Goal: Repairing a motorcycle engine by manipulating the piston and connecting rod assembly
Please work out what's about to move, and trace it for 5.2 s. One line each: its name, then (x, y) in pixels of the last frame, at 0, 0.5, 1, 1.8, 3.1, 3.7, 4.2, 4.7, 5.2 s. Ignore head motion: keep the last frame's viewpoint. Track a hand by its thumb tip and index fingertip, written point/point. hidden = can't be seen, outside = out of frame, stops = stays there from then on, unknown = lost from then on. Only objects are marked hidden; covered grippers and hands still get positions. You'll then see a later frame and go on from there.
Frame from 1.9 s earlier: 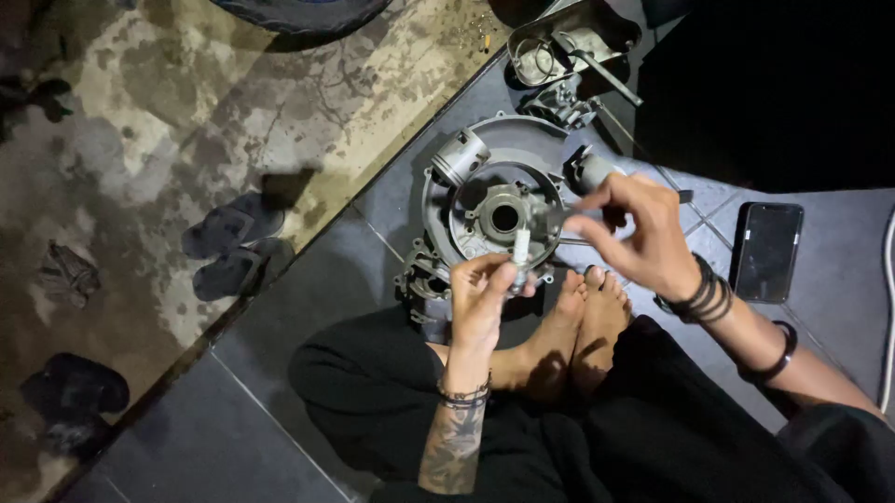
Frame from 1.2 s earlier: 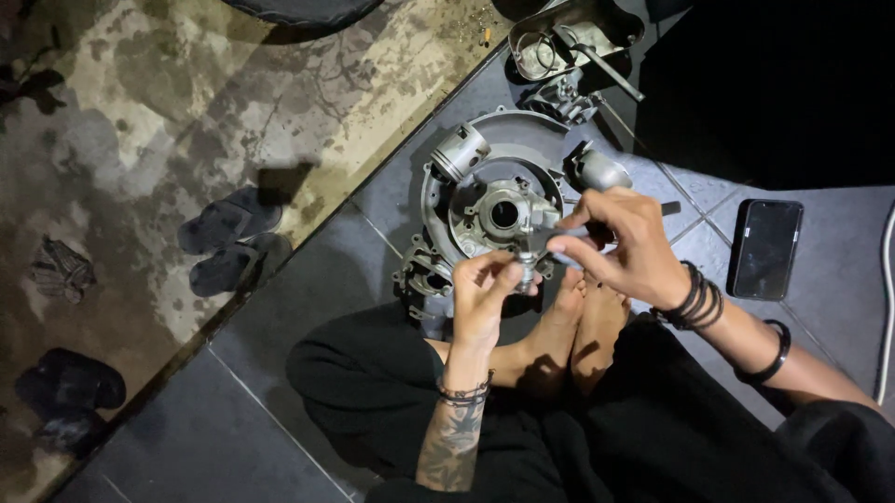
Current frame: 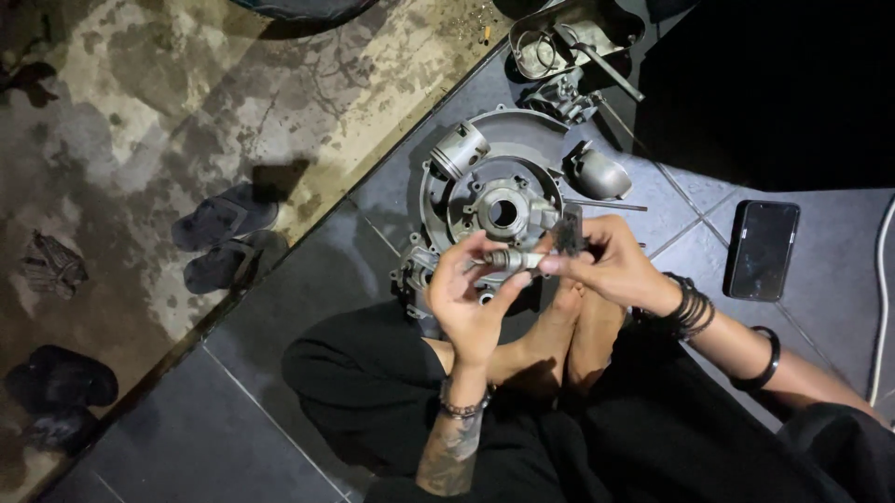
spark plug: (515, 260) (516, 262) (519, 268) (533, 270) (557, 286) (565, 299) (575, 320) (574, 313) (576, 322)
dark wire brush: (571, 251) (576, 260) (581, 263) (602, 243) (633, 198) (629, 216) (637, 200) (634, 225) (639, 205)
left hand: (531, 271)/(486, 234) (531, 271)/(510, 241) (517, 276)/(518, 247) (553, 280)/(527, 266) (556, 295)/(547, 279) (570, 308)/(564, 297) (572, 327)/(566, 313) (573, 317)/(567, 314) (575, 328)/(570, 321)
right hand: (538, 263)/(541, 255) (527, 273)/(530, 264) (536, 280)/(538, 271) (559, 297)/(572, 249) (595, 245)/(617, 252) (594, 277)/(611, 282) (603, 251)/(619, 261) (597, 295)/(614, 302) (602, 267)/(616, 274)

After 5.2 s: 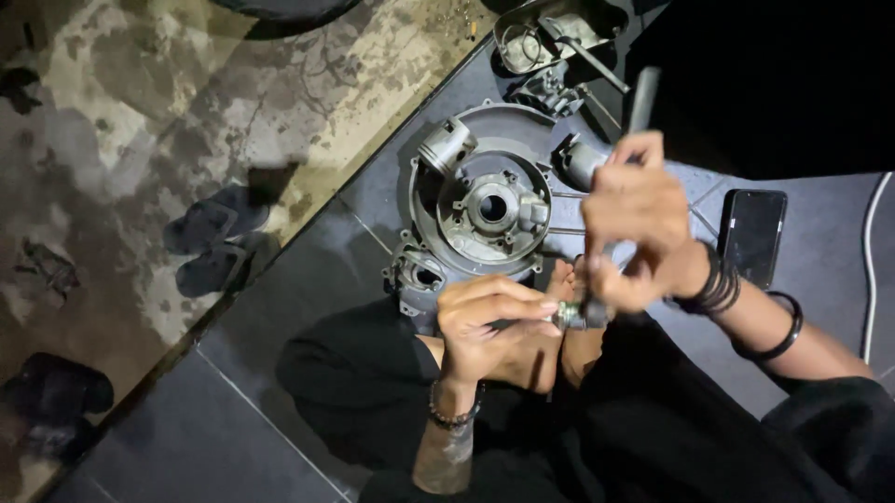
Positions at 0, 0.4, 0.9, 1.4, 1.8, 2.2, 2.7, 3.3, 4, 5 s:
spark plug: (564, 314) (562, 314) (571, 321) (568, 329) (562, 340) (543, 278) (543, 278) (539, 290) (527, 285) (538, 279)
dark wire brush: (622, 196) (619, 221) (626, 233) (629, 203) (635, 193) (616, 224) (618, 233) (619, 227) (592, 253) (621, 230)
left hand: (563, 320)/(557, 314) (566, 321)/(557, 311) (569, 327)/(563, 320) (572, 339)/(563, 326) (559, 342)/(552, 334) (525, 284)/(540, 250) (552, 304)/(550, 262) (568, 315)/(542, 297) (556, 304)/(519, 286) (546, 294)/(538, 278)
right hand: (588, 259)/(602, 266) (587, 286)/(609, 292) (604, 289)/(625, 299) (601, 259)/(620, 271) (596, 244)/(616, 258) (599, 224)/(581, 206) (596, 278)/(580, 228) (582, 287)/(587, 241) (569, 294)/(563, 250) (590, 276)/(583, 242)

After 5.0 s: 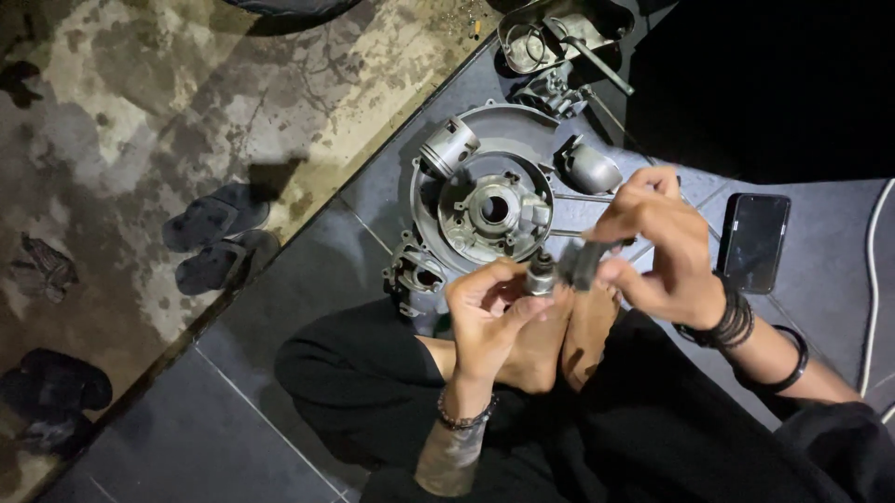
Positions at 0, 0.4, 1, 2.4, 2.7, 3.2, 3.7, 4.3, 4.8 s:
spark plug: (540, 279) (542, 289) (533, 282) (537, 289) (540, 307) (527, 309) (535, 321) stops
dark wire brush: (626, 232) (614, 208) (622, 239) (609, 229) (619, 218) (642, 212) (666, 239) (678, 220) (664, 238)
left hand: (548, 295)/(540, 278) (546, 306)/(554, 290) (553, 293)/(526, 274) (554, 299)/(550, 273) (554, 319)/(551, 290) (539, 318)/(542, 299) (552, 338)/(550, 305) stops
right hand: (594, 278)/(587, 243) (566, 246)/(577, 224) (568, 290)/(589, 267) (591, 294)/(581, 256) (586, 299)/(587, 249) (593, 319)/(598, 260) (602, 369)/(611, 294) (606, 354)/(655, 287) (604, 375)/(601, 296)

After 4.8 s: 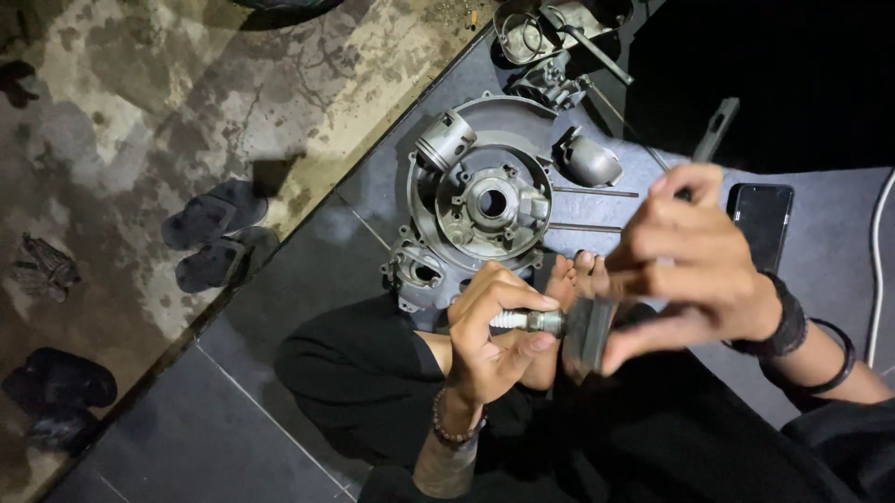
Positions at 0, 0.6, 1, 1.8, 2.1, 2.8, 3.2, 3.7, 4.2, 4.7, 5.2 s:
spark plug: (531, 321) (544, 324) (552, 326) (514, 308) (528, 278) (539, 310) (537, 302) (531, 303) (537, 289) (519, 324) (513, 420)
dark wire brush: (660, 235) (658, 246) (655, 256) (639, 211) (611, 256) (620, 262) (622, 275) (615, 248) (616, 250) (605, 306) (646, 409)
left hand: (548, 337)/(547, 305) (561, 345)/(565, 311) (568, 343)/(572, 315) (509, 327)/(522, 296) (524, 299)/(517, 270) (535, 316)/(530, 300) (531, 321)/(526, 299) (513, 322)/(527, 301) (525, 296)/(537, 291) (512, 344)/(517, 295) (489, 458)/(522, 383)
right hand: (600, 374)/(597, 294) (607, 394)/(626, 311) (605, 401)/(619, 324) (599, 314)/(604, 269) (577, 297)/(575, 260) (578, 301)/(584, 268) (577, 318)/(578, 276) (579, 278)/(583, 247) (581, 268)/(602, 265) (576, 340)/(581, 302) (581, 428)/(588, 392)

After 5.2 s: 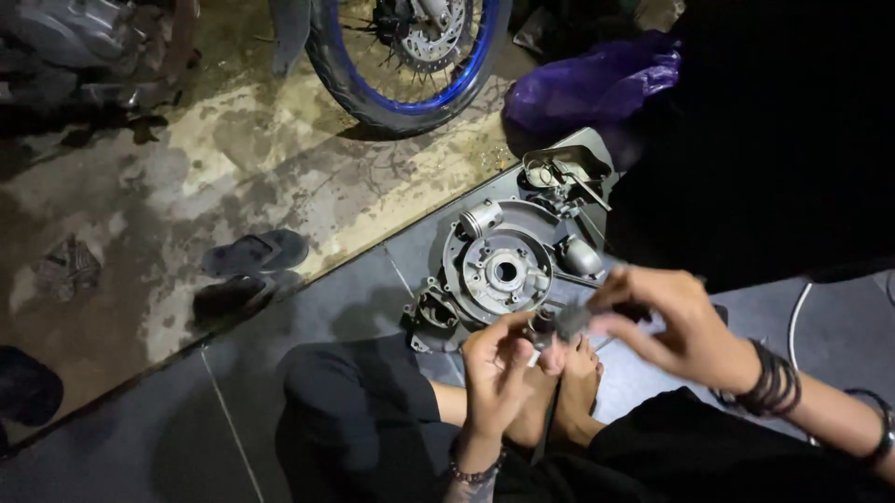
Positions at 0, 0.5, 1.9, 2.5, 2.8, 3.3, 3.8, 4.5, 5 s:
spark plug: (541, 334) (527, 363) (518, 386) (502, 368) (517, 365) (522, 365) (506, 371) (529, 395) (528, 412)
dark wire brush: (633, 316) (618, 350) (614, 362) (612, 361) (617, 337) (610, 350) (602, 337) (597, 319) (602, 311)
left hand: (527, 343)/(546, 323) (517, 377)/(533, 347) (535, 398)/(514, 368) (517, 381)/(496, 364) (540, 373)/(515, 353) (536, 377)/(513, 348) (506, 392)/(509, 352) (546, 412)/(531, 382) (540, 432)/(526, 399)
right hand: (591, 332)/(595, 315) (582, 381)/(594, 359) (594, 377)/(598, 364) (582, 378)/(591, 369) (585, 360)/(591, 335) (581, 373)/(589, 343) (575, 355)/(581, 329) (577, 386)/(578, 353) (579, 381)/(580, 349)

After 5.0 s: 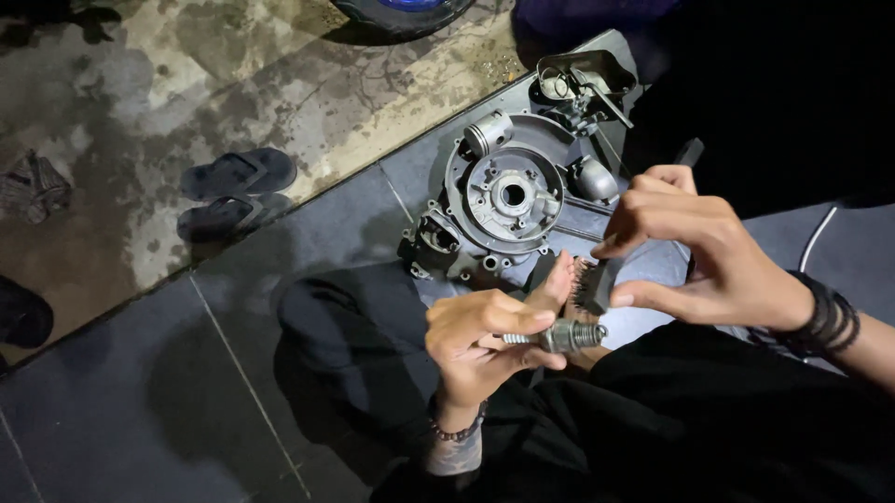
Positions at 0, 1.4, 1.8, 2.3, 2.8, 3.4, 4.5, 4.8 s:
spark plug: (554, 337) (554, 281) (505, 181) (512, 165) (546, 146) (540, 161) (536, 156) hidden
dark wire brush: (643, 226) (665, 218) (698, 130) (617, 207) (564, 276) stops
left hand: (568, 358)/(551, 323) (565, 288)/(536, 274) (513, 196)/(513, 191) (526, 169)/(510, 147) (547, 142)/(544, 125) (541, 154)/(535, 136) (566, 168)/(570, 153) (573, 176)/(579, 162)
right hand: (612, 304)/(611, 270) (637, 285)/(634, 250) (681, 115)/(655, 118) (607, 173)/(602, 184) (543, 245)/(537, 258) (546, 254)/(542, 271) (550, 250)/(533, 255) (552, 252)/(534, 257)

